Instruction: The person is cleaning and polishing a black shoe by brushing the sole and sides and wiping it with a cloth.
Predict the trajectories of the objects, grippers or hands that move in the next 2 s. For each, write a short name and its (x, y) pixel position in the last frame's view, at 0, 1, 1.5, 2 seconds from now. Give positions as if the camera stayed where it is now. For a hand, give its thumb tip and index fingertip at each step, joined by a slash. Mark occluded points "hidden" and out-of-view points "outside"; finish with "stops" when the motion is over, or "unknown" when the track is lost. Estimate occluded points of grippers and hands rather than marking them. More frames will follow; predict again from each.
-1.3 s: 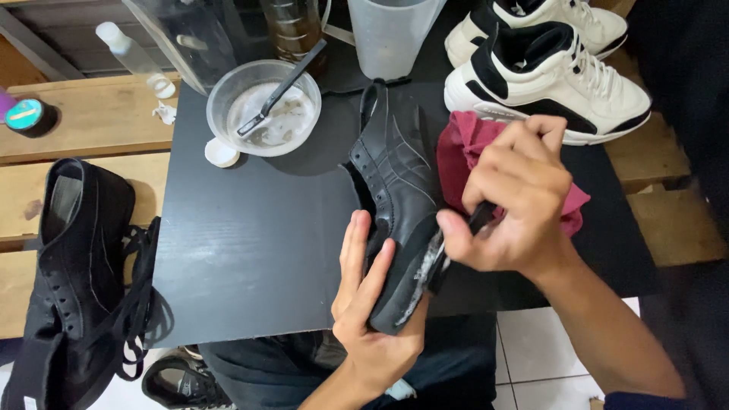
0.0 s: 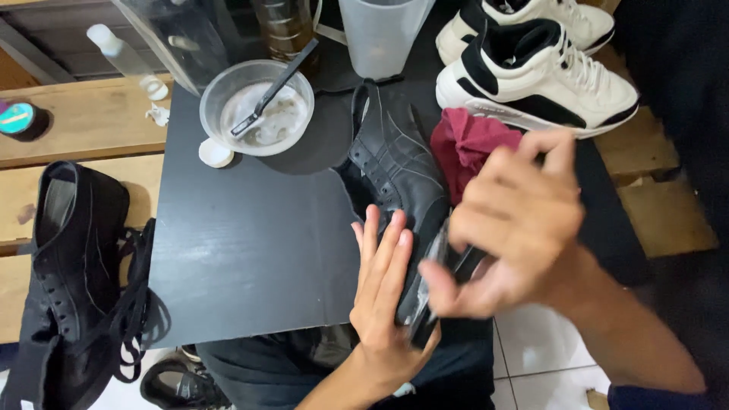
black shoe brush: (450, 287) (448, 313) (465, 294) (477, 302)
left hand: (441, 293)/(410, 236) (446, 288)/(425, 238) (443, 284)/(416, 237) (447, 285)/(444, 239)
right hand: (434, 240)/(472, 243) (439, 255)/(481, 258) (438, 251)/(496, 254) (450, 257)/(494, 267)

